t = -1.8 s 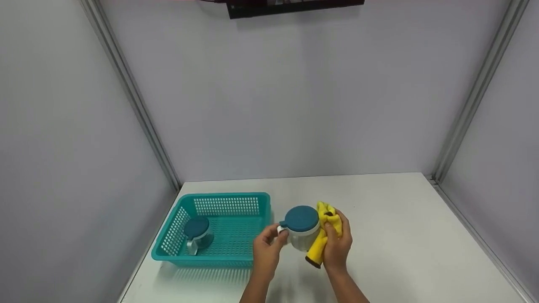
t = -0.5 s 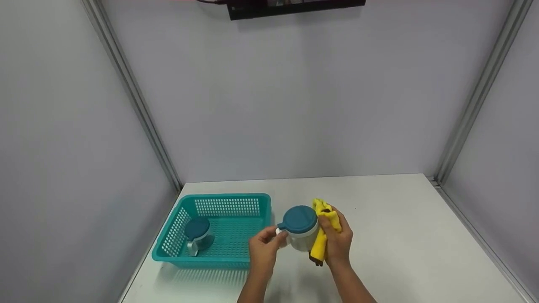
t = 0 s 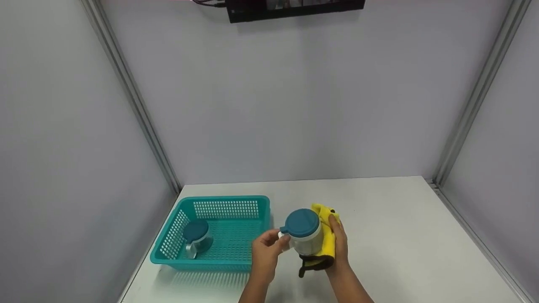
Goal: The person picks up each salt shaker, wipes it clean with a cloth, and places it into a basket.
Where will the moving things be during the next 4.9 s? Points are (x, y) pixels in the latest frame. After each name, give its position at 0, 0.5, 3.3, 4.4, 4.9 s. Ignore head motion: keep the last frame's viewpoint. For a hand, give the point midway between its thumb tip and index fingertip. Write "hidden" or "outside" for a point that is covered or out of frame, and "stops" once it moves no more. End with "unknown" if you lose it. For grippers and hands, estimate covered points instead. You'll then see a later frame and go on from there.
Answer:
glass shaker jar with blue lid: (304, 231) (307, 234) (294, 221) (296, 224) (297, 226)
yellow cloth with dark trim: (326, 239) (328, 245) hidden (313, 259) (316, 256)
left hand: (287, 233) (288, 234) (274, 224) (279, 229) (279, 231)

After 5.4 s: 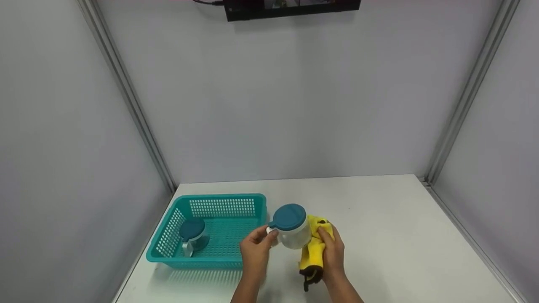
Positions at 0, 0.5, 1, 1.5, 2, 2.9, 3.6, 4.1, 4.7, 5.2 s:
glass shaker jar with blue lid: (291, 226) (287, 226) (287, 226) (286, 228) (285, 226) (288, 221) (290, 221) (287, 220) (282, 220) (281, 220)
yellow cloth with dark trim: (315, 248) (314, 244) (310, 245) (308, 242) (301, 242) (287, 251) (281, 255) (283, 258) (292, 257) (296, 255)
left hand: (274, 227) (269, 225) (269, 226) (271, 227) (270, 226) (268, 224) (270, 225) (268, 223) (263, 222) (262, 222)
right hand: (321, 222) (315, 223) (308, 229) (305, 231) (298, 236) (281, 249) (275, 253) (275, 255) (285, 250) (290, 246)

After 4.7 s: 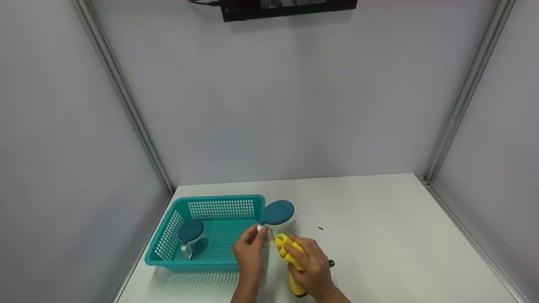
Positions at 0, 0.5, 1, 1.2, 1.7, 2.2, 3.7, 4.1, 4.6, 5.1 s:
glass shaker jar with blue lid: (281, 221) (281, 221) (279, 222) (278, 222) (278, 223) (281, 224) (292, 231) (296, 230) (291, 228) (288, 227)
yellow cloth with dark trim: (291, 258) (296, 256) (299, 254) (300, 254) (304, 250) (307, 245) (314, 240) (317, 238) (313, 239) (308, 242)
left hand: (262, 224) (261, 223) (261, 224) (260, 224) (260, 226) (263, 226) (273, 228) (277, 228) (273, 225) (271, 225)
right hand: (285, 251) (290, 247) (293, 244) (295, 242) (299, 239) (304, 233) (315, 222) (316, 222) (308, 233) (301, 238)

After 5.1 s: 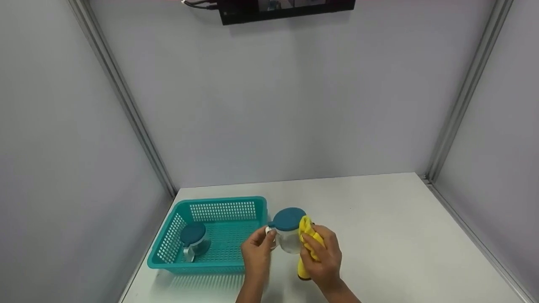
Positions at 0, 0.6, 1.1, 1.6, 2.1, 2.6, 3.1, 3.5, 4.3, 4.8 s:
yellow cloth with dark trim: (309, 243) (299, 251) (288, 258) (286, 254) (291, 249) (306, 242) (315, 238) (320, 238) (321, 233) (316, 230)
left hand: (272, 227) (272, 228) (273, 232) (275, 234) (275, 235) (276, 235) (279, 235) (281, 236) (278, 234) (276, 232)
right hand: (303, 240) (291, 250) (279, 260) (278, 254) (284, 246) (302, 231) (315, 218) (317, 213) (310, 208) (304, 206)

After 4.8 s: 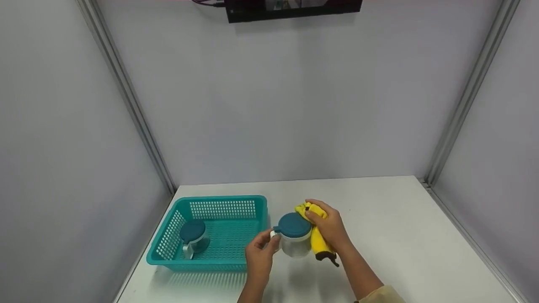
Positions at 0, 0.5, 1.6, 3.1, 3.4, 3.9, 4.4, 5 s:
glass shaker jar with blue lid: (295, 234) (296, 234) (297, 241) hidden hidden (278, 224) (284, 226) (286, 226)
yellow cloth with dark trim: (317, 231) (318, 228) (314, 231) (304, 229) (306, 228) (301, 226) (300, 225) (304, 227)
right hand: (305, 206) (302, 207) (283, 217) (270, 232) (274, 232) (282, 227) (290, 224) (296, 222)

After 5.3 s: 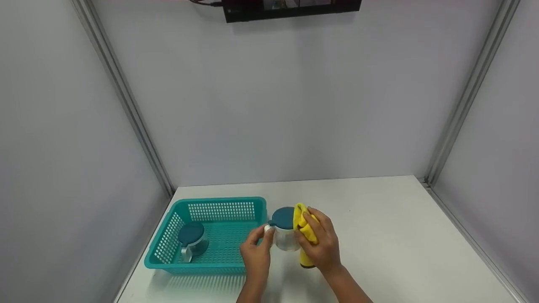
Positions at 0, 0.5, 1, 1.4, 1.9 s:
glass shaker jar with blue lid: (285, 228) (283, 227) (276, 227) (268, 224) (252, 221)
yellow cloth with dark trim: (306, 232) (312, 232) (320, 238) (326, 248) (332, 259)
left hand: (270, 225) (262, 224) (256, 225) (247, 224) (232, 223)
right hand: (299, 223) (305, 219) (313, 223) (316, 231) (314, 241)

